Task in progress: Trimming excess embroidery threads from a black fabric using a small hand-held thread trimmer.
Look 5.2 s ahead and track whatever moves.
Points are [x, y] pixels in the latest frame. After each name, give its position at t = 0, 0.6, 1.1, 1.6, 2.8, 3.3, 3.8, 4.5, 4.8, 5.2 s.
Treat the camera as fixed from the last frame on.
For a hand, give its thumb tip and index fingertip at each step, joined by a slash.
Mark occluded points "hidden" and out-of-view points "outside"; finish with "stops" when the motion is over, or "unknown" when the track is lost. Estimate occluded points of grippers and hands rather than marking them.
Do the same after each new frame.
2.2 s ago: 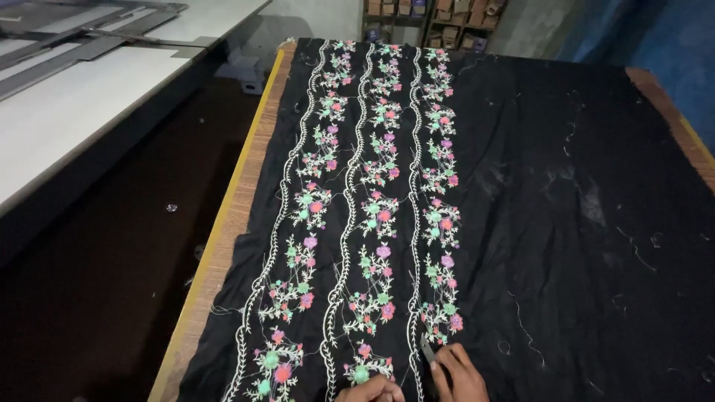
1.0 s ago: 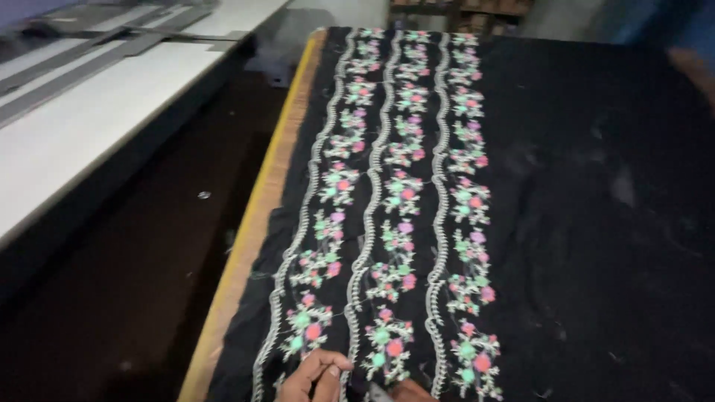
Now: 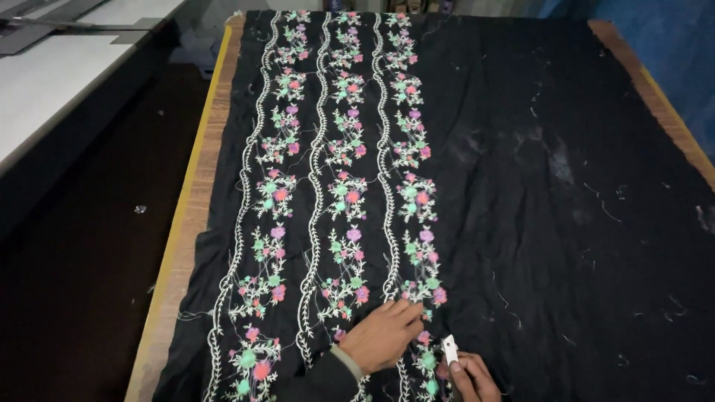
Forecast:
small metal thread trimmer: [450, 351] [426, 354] [428, 348] [412, 349] hidden hidden [421, 244] stops
left hand: [409, 337]/[417, 328] [408, 343]/[408, 346] [413, 332]/[411, 339] [400, 320]/[403, 324] [394, 310]/[405, 334] [436, 339]/[443, 333] [380, 290]/[393, 287] [385, 285]/[400, 267] [384, 282]/[389, 282] [387, 294]/[394, 291]
right hand: [452, 362]/[443, 374] [432, 360]/[431, 371] [433, 356]/[432, 367] [412, 331]/[406, 339] [406, 245]/[399, 254] [427, 243]/[418, 240] [431, 251]/[427, 252] stops

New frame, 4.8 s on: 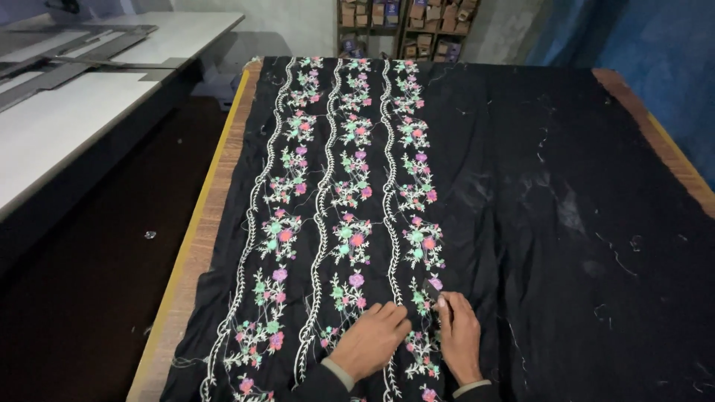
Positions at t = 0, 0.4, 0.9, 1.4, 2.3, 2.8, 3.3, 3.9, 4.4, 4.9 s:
small metal thread trimmer: [432, 293] [432, 292] [439, 308] [408, 356] [380, 372] [376, 372] [378, 373] outside [315, 301] [334, 303]
left hand: [395, 333]/[400, 333] [399, 347]/[406, 344] [390, 353]/[391, 355] [397, 371]/[401, 376] [314, 386]/[326, 368] [309, 385]/[317, 381] outside [306, 377]/[309, 383] [307, 393]/outside [289, 399]/outside
right hand: [443, 301]/[438, 302] [442, 300]/[436, 303] [449, 316]/[441, 319] [420, 367]/[418, 358] [381, 381]/[379, 395] [380, 379]/[376, 394] [381, 380]/[378, 393] outside [324, 307]/[325, 309] [338, 290]/[321, 289]

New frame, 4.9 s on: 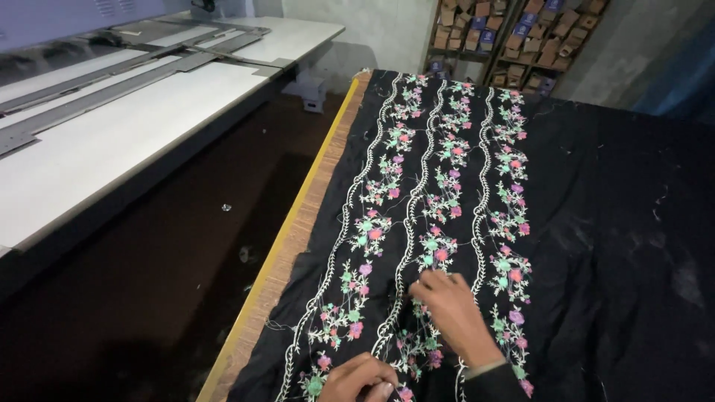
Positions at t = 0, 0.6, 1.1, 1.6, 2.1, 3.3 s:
small metal thread trimmer: [423, 308] [441, 316] [428, 328] [432, 351] [416, 364] [395, 377]
left hand: [389, 381]/[395, 390] [395, 330]/[400, 331] [396, 330]/[395, 337] [362, 338]/[367, 348] [355, 389]/[350, 391] [337, 399]/outside
right hand: [426, 297]/[410, 292] [445, 322]/[438, 334] [432, 340]/[425, 348] [435, 359]/[432, 372] [422, 370]/[419, 383] [404, 381]/[400, 390]

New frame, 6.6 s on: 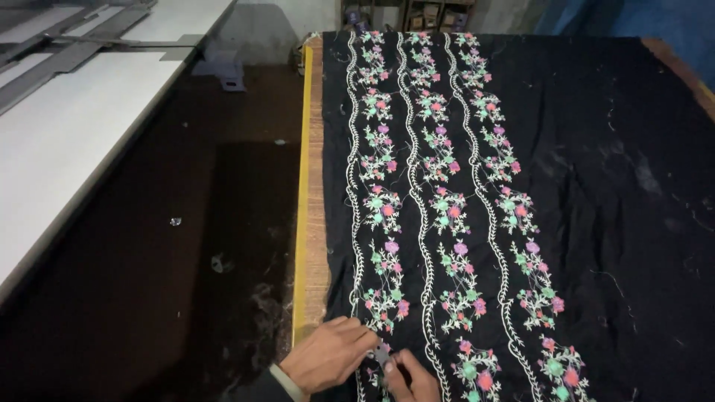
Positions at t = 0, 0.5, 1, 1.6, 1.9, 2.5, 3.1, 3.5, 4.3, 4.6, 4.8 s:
small metal thread trimmer: [382, 356] [392, 341] [401, 327] [387, 272] [380, 246] [394, 284] [371, 303] [368, 312] [494, 304] [535, 307] [560, 308]
left hand: [373, 348]/[364, 352] [369, 343]/[362, 349] [328, 310]/[334, 299] [328, 307]/[329, 327] [323, 328]/[331, 328] [353, 303]/[355, 305] [347, 303]/[352, 298] [338, 292]/[342, 291] [364, 307]/[364, 313] [365, 295]/[370, 292] [340, 303]/[346, 302]

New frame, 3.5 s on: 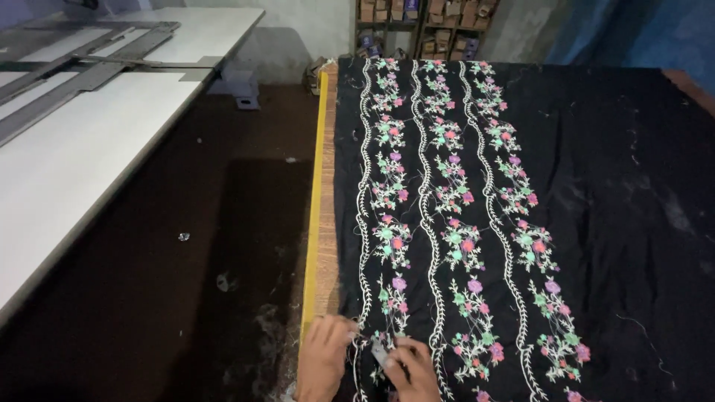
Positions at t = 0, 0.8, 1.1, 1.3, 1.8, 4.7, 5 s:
small metal thread trimmer: [380, 353] [516, 351] [561, 354] [588, 356] [647, 360] [554, 381] outside
left hand: [350, 332]/[353, 332] [376, 350]/[376, 356] [377, 334]/[382, 331] [350, 343]/[357, 340] outside/[258, 346] unknown
right hand: [391, 354]/[387, 363] [519, 364]/[511, 364] unknown

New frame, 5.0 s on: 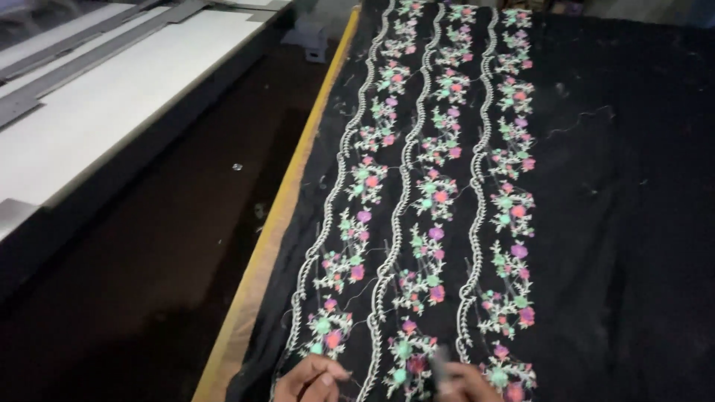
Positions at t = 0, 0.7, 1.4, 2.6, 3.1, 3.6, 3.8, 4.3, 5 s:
small metal thread trimmer: [440, 364] [407, 380] [400, 314] [268, 368] [313, 340] [351, 316] [342, 307] [320, 311] [321, 246]
left hand: [334, 369]/[344, 378] [357, 331]/[357, 333] [349, 359]/[354, 360] unknown
right hand: [443, 391]/[437, 367] [414, 381]/[410, 365] [410, 325]/[406, 317] [291, 378]/[279, 380] unknown

